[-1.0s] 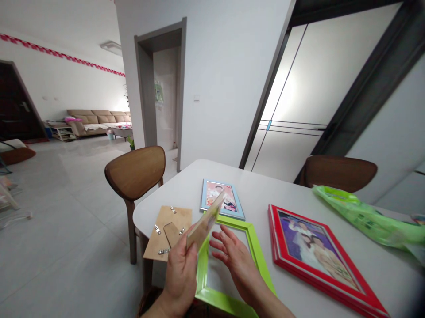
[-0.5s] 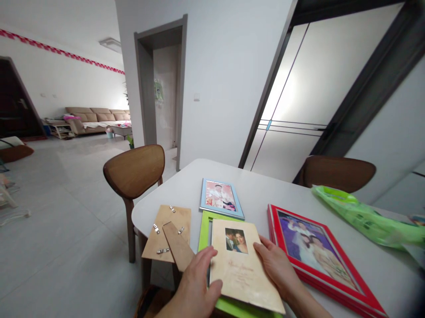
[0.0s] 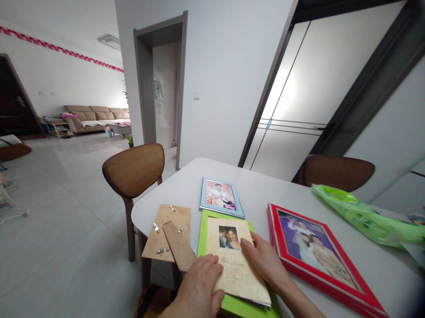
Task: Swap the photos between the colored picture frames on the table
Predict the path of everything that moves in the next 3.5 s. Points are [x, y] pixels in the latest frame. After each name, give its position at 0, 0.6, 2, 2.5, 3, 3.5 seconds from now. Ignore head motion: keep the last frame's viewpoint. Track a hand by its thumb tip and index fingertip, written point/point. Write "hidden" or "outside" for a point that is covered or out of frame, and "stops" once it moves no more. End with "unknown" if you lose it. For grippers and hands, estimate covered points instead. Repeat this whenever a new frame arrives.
brown backing board with stand: [169, 232] [173, 233] [233, 254] [234, 255] [232, 255] [231, 252]
left hand: [218, 295]/[223, 269] [157, 261]/[163, 235] outside/[225, 281] [222, 315]/[219, 284] [219, 314]/[217, 284] [218, 315]/[217, 286]
right hand: [243, 238]/[238, 231] [196, 252]/[195, 238] [247, 259]/[239, 250] [255, 255]/[251, 260] [246, 263]/[238, 261] [238, 285]/[225, 280]

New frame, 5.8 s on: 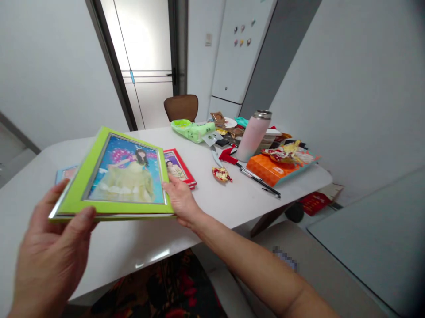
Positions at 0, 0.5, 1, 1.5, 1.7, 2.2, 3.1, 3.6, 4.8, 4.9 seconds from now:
lime green picture frame: [123, 175] [163, 165] [167, 174] stops
girl photo with cream card back: [127, 175] [162, 164] [165, 173] stops
light blue picture frame: [66, 176] [66, 176] [73, 187] [72, 262] [41, 256] [41, 260] [51, 267] [65, 261] [70, 259] [66, 261]
pink boy photo with cream back: [69, 175] [69, 175] [76, 185] [80, 255] [53, 247] hidden hidden hidden hidden hidden
brown backing board with stand: hidden hidden hidden hidden hidden [22, 265] [39, 265] [52, 265] [58, 264] [53, 265]
left hand: [88, 202]/[61, 181] [149, 187]/[139, 173] [94, 206]/[90, 197] [97, 304]/[91, 283] [56, 303]/[43, 282] outside outside/[56, 308] outside/[55, 307] stops
right hand: [161, 183]/[155, 176] [180, 162]/[177, 157] [144, 180]/[142, 174] [112, 229]/[113, 211] [97, 225]/[102, 204] [80, 274]/[75, 255] [67, 284]/[65, 290] [106, 224]/[103, 228] [76, 223]/[75, 221] [74, 224]/[73, 220]

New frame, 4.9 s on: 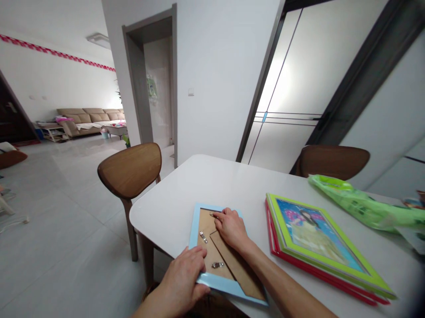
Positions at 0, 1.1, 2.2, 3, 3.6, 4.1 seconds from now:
pink boy photo with cream back: hidden [225, 246] [201, 226] [188, 236] [198, 226] [227, 244]
brown backing board with stand: [220, 245] [172, 229] [160, 229] stops
left hand: [205, 289]/[209, 277] [160, 232]/[159, 223] [189, 236]/[191, 218] [176, 256]/[177, 237] [192, 228]/[194, 216] [210, 276]/[212, 247]
right hand: [218, 219]/[214, 213] [245, 242]/[245, 230] [249, 237]/[254, 222] [224, 238]/[224, 223] [216, 223]/[219, 213] [242, 231]/[242, 218]

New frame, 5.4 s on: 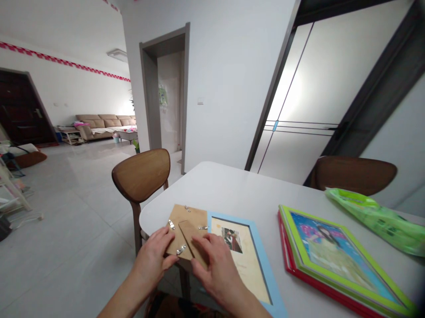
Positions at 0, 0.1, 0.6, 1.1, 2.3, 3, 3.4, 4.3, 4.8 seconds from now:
light blue picture frame: [240, 260] [240, 260] [240, 260] [235, 251] [235, 252] [232, 252] [231, 254] [234, 257] [338, 237]
pink boy photo with cream back: [239, 256] [239, 256] hidden hidden hidden hidden hidden hidden [341, 229]
brown backing board with stand: [188, 232] [205, 240] [235, 251] [234, 250] [234, 249] [230, 246] [229, 252] [238, 259] [342, 214]
left hand: [173, 257]/[177, 237] [193, 267]/[194, 244] [227, 288]/[229, 274] [234, 310]/[228, 282] [225, 301]/[224, 282] [225, 302]/[223, 281] [225, 305]/[223, 281] [228, 306]/[229, 284] [302, 243]/[262, 209]
right hand: [198, 261]/[193, 241] [222, 270]/[215, 253] [259, 290]/[250, 271] [255, 267]/[248, 254] [241, 291]/[228, 283] [218, 257]/[212, 252] [227, 222]/[226, 224] [250, 223]/[246, 222] unknown

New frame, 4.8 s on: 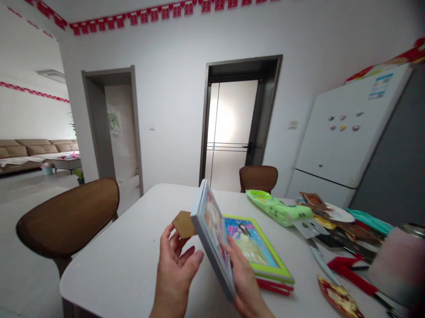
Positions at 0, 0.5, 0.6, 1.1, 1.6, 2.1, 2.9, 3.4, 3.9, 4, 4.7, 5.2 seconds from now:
lime green picture frame: [251, 246] [251, 246] [262, 276] [205, 250] [173, 235] [173, 217] stops
light blue picture frame: [214, 237] [249, 241] [249, 241] [206, 227] [174, 216] [163, 227] [166, 217] [176, 241] [186, 308] [185, 306] [185, 303] [180, 298]
pink boy photo with cream back: [216, 230] [248, 238] [248, 238] [205, 225] [173, 214] [170, 214] [166, 215] [180, 238] hidden hidden hidden hidden
brown backing board with stand: [185, 224] hidden hidden hidden hidden hidden hidden hidden [164, 299] [166, 298] [167, 292] [156, 291]
stacked red picture frames: [269, 286] [269, 286] [262, 284] [213, 259] [176, 241] stops
left hand: [199, 249]/[181, 227] [227, 253]/[221, 232] [227, 256]/[222, 236] [191, 251]/[189, 234] [154, 228]/[152, 225] [170, 212]/[151, 182] [150, 218]/[161, 241] [173, 254]/[175, 244] outside outside outside outside

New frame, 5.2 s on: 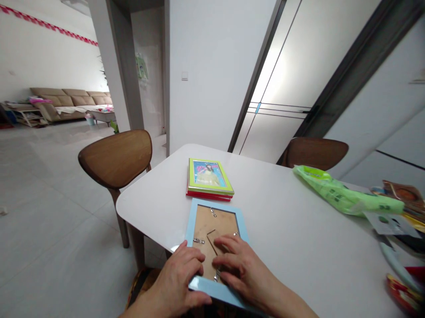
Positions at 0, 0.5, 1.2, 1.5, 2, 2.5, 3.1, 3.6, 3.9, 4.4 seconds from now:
light blue picture frame: [218, 245] [218, 244] [218, 247] [218, 246] [221, 244] [234, 224] [233, 245] [237, 249] [234, 242] [237, 246]
pink boy photo with cream back: hidden hidden hidden hidden hidden [235, 215] [232, 243] [235, 234] [203, 224] [194, 233]
brown backing board with stand: [217, 243] [215, 240] [216, 248] [219, 245] [221, 244] [211, 236] [172, 229] [168, 229] stops
left hand: [215, 308]/[204, 281] [216, 308]/[205, 282] [218, 306]/[205, 282] [220, 307]/[204, 280] [223, 302]/[212, 276] [194, 229]/[192, 221] [154, 221]/[150, 209] [266, 288]/[269, 243] [188, 233]/[192, 213] [170, 246]/[173, 233]
right hand: [223, 270]/[213, 266] [201, 245]/[197, 243] [206, 218]/[207, 222] [212, 210]/[210, 211] [227, 253]/[222, 236] [222, 237]/[217, 225] [257, 234]/[255, 216] [258, 223]/[261, 205] [257, 227]/[258, 213] [254, 230]/[254, 220]

